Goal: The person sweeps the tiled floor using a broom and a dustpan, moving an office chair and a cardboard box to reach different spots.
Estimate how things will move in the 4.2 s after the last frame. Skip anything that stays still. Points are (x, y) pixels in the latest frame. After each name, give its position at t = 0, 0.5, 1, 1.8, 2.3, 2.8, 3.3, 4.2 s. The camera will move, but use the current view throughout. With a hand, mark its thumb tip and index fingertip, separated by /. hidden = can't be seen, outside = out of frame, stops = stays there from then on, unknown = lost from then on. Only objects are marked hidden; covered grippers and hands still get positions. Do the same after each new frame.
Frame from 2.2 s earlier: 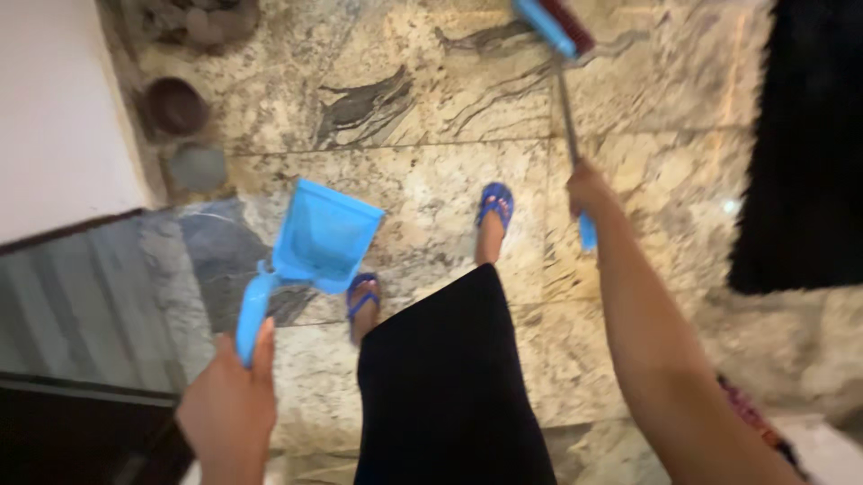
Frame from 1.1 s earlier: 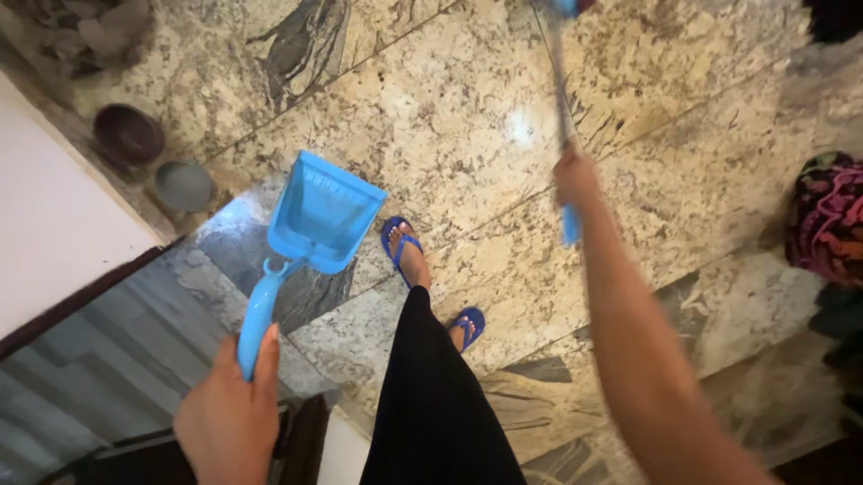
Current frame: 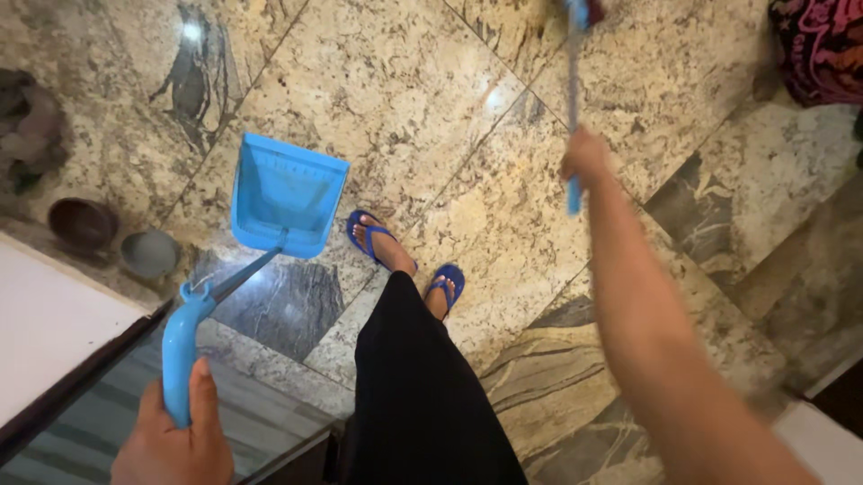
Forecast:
blue broom with dark red bristles: (573, 84) (449, 305) (639, 232) (523, 352) (506, 304) (665, 101) (515, 222) (656, 234)
blue long-handled dustpan: (285, 209) (317, 286) (360, 317) (428, 312) (428, 294) (459, 252) (502, 191) (450, 248)
left hand: (209, 366)/(195, 389) (244, 472)/outside (291, 462)/(274, 479) (358, 444)/(330, 450) (342, 407)/(315, 412) (369, 316)/(380, 326) (359, 300)/(365, 310) (332, 348)/(324, 355)
right hand: (562, 164)/(571, 144) (506, 403)/(496, 398) (636, 290)/(629, 286) (554, 465)/(545, 431) (523, 394)/(517, 385) (640, 170)/(636, 175) (498, 327)/(514, 302) (620, 280)/(620, 281)

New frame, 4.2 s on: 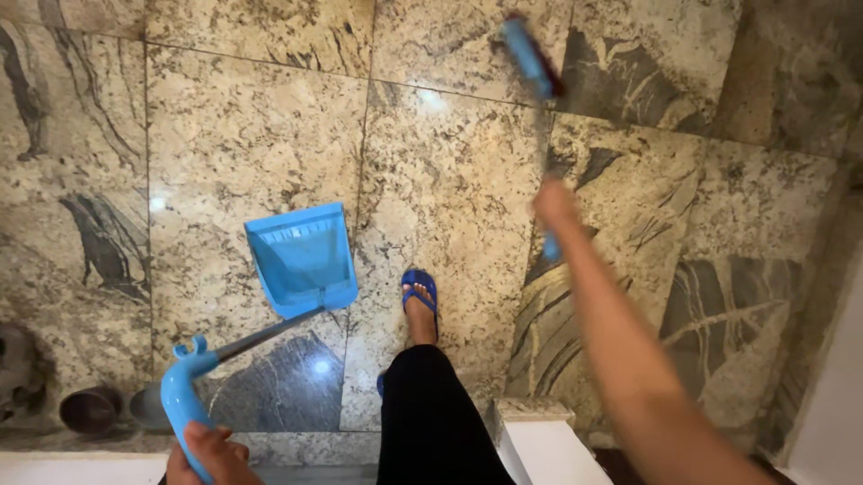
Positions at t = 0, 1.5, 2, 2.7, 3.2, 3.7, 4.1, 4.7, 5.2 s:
blue broom with dark red bristles: (545, 132) (454, 327) (412, 389) (469, 392) (287, 482) (299, 264) (282, 430) (119, 275) (271, 382)
blue long-handled dustpan: (305, 269) (237, 446) outside outside outside outside outside outside outside
left hand: (197, 426)/(218, 433) outside outside outside outside outside outside outside outside
right hand: (541, 196)/(544, 196) (467, 395)/(466, 388) (486, 456)/(476, 439) (468, 392)/(471, 399) outside (351, 309)/(355, 304) (350, 460)/(349, 438) (195, 285)/(208, 273) (360, 355)/(346, 345)

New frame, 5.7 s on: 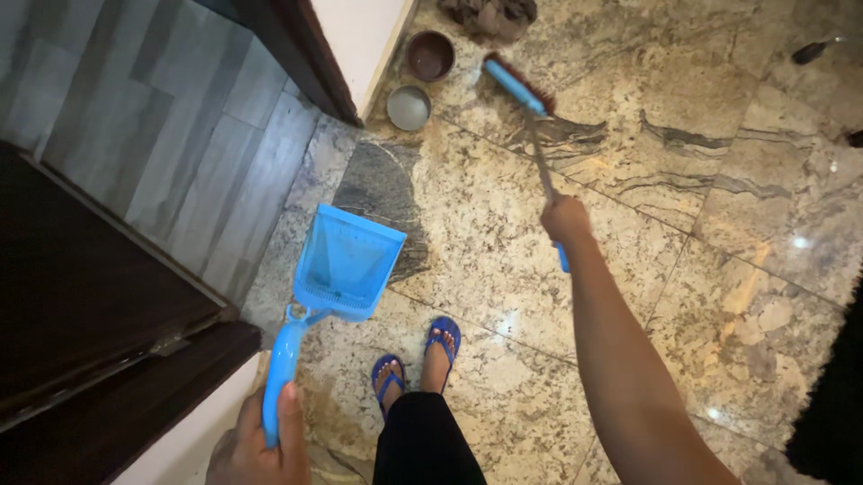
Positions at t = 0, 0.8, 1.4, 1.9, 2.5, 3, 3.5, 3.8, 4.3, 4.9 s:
blue broom with dark red bristles: (539, 155) (427, 253) (460, 205) (426, 168) (428, 304) (428, 158) (407, 259) (371, 307) (343, 273) (290, 298)
blue long-handled dustpan: (344, 272) (280, 308) (276, 290) (302, 248) (289, 293) (248, 335) (222, 335) (216, 363) (179, 402) (170, 470)
grey bowl: (409, 108) (409, 108) (456, 75) stops
dark brown bowl: (429, 55) (429, 55) (439, 28) (436, 34) stops
left hand: (291, 391)/(278, 381) (241, 429)/(231, 435) (225, 376)/(233, 382) (254, 302)/(276, 313) (232, 407)/(248, 451) (228, 440)/(245, 469) (205, 481)/outside outside outside outside
right hand: (549, 206)/(553, 206) (450, 341)/(454, 313) (458, 274)/(465, 260) (440, 230)/(444, 216) (484, 402)/(481, 376) (442, 207)/(449, 199) (459, 337)/(453, 304) (421, 366)/(423, 347) (420, 350)/(401, 316) (381, 345)/(371, 320)

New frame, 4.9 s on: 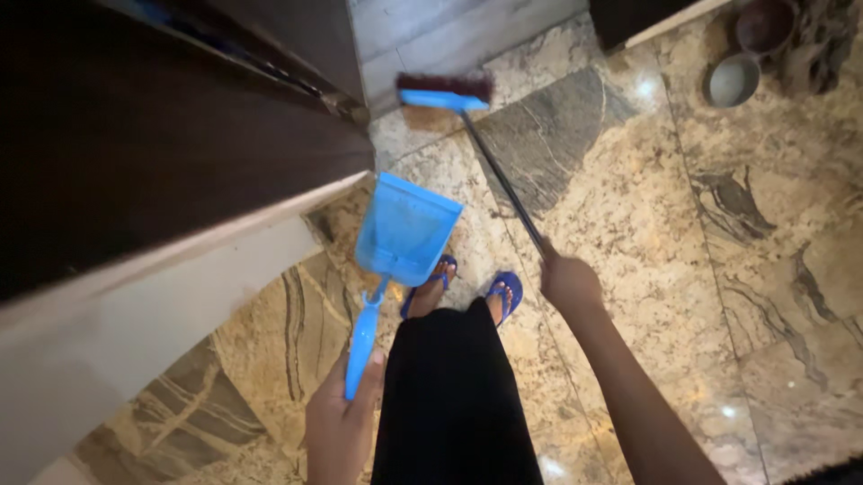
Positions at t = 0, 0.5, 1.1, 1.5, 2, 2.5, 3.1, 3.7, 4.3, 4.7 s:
blue broom with dark red bristles: (494, 164) (553, 270) (447, 263) (562, 277) (477, 357) (529, 343) (585, 299) (543, 165) (555, 295) (624, 183)
blue long-handled dustpan: (403, 238) (409, 302) (418, 378) (393, 412) (354, 454) (362, 408) (447, 346) (519, 251) (543, 231) (547, 240)
left hand: (377, 357)/(376, 363) (384, 441)/(392, 465) outside outside outside outside outside (455, 403)/(455, 428) (423, 317)/(403, 342) (454, 280)/(433, 306)
right hand: (543, 264)/(544, 238) (629, 355)/(611, 317) (530, 296)/(501, 275) (673, 310)/(635, 280) (600, 413)/(589, 397) (631, 391)/(600, 363) (701, 404)/(692, 379) (562, 259)/(562, 245) (527, 399)/(524, 386) (591, 229)/(596, 216)

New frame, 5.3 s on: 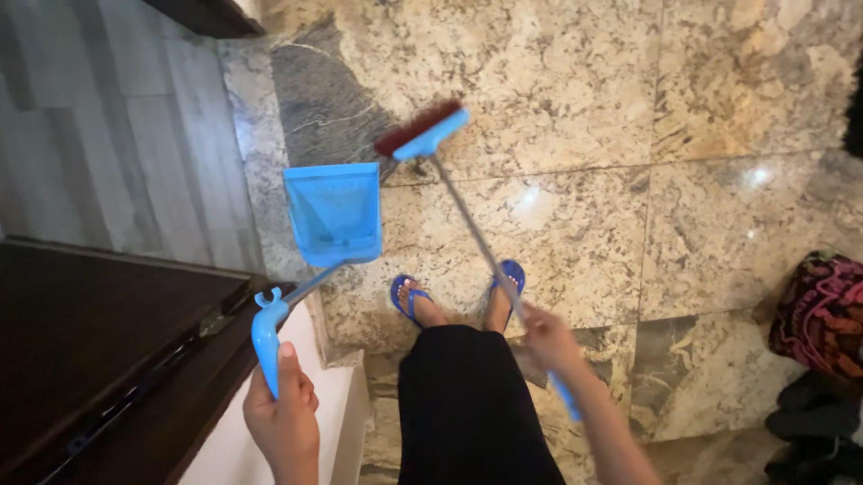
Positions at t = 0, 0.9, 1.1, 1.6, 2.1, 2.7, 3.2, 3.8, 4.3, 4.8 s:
blue broom with dark red bristles: (467, 218) (513, 176) (467, 243) (522, 205) (505, 161) (550, 191) (582, 179) (577, 175) (567, 181) (579, 172)
blue long-handled dustpan: (334, 222) (361, 210) (360, 216) (368, 217) (369, 206) (373, 209) (377, 194) stops
left hand: (285, 351)/(297, 377) (344, 288)/(335, 309) (357, 271)/(344, 290) (382, 155)/(357, 170) (392, 114)/(371, 133) (386, 140)/(358, 163) outside outside outside outside
right hand: (526, 321)/(520, 311) (510, 259)/(521, 245) (469, 337)/(481, 313) (545, 260)/(542, 273) (518, 228)/(530, 221) (606, 272)/(594, 260) (640, 243)/(630, 238) (582, 214)/(585, 224) (599, 235)/(589, 218) (632, 224)/(619, 215)

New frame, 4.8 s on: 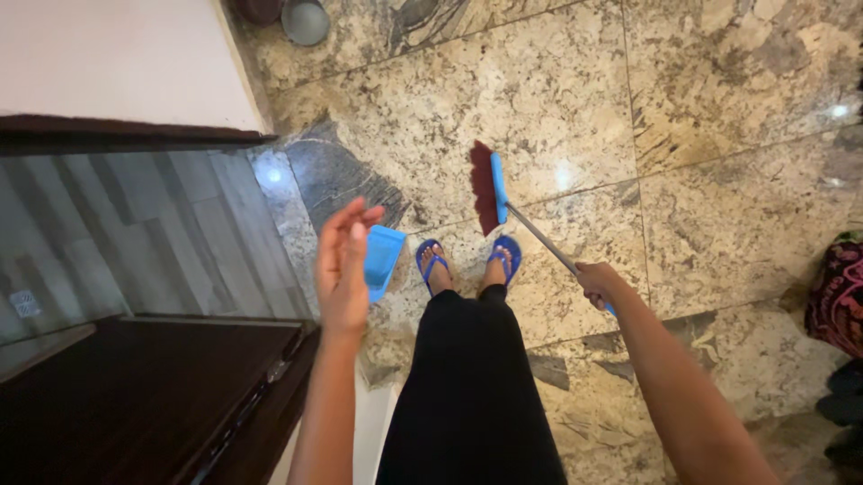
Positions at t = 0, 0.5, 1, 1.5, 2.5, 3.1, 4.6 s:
blue broom with dark red bristles: (533, 230) (531, 246) (520, 234) (517, 240) (478, 248) (643, 219) (496, 294)
left hand: (356, 228)/(360, 202) (337, 213)/(342, 184) (326, 252)/(332, 225) (318, 258)/(323, 229) (349, 263)/(355, 232) (363, 238)/(370, 212) (528, 264)/(535, 243)
right hand: (579, 274)/(572, 262) (566, 280)/(569, 287) (555, 291)/(552, 279) (558, 301)/(558, 293) (498, 321)/(504, 303) (628, 285)/(633, 293) (478, 318)/(483, 312)

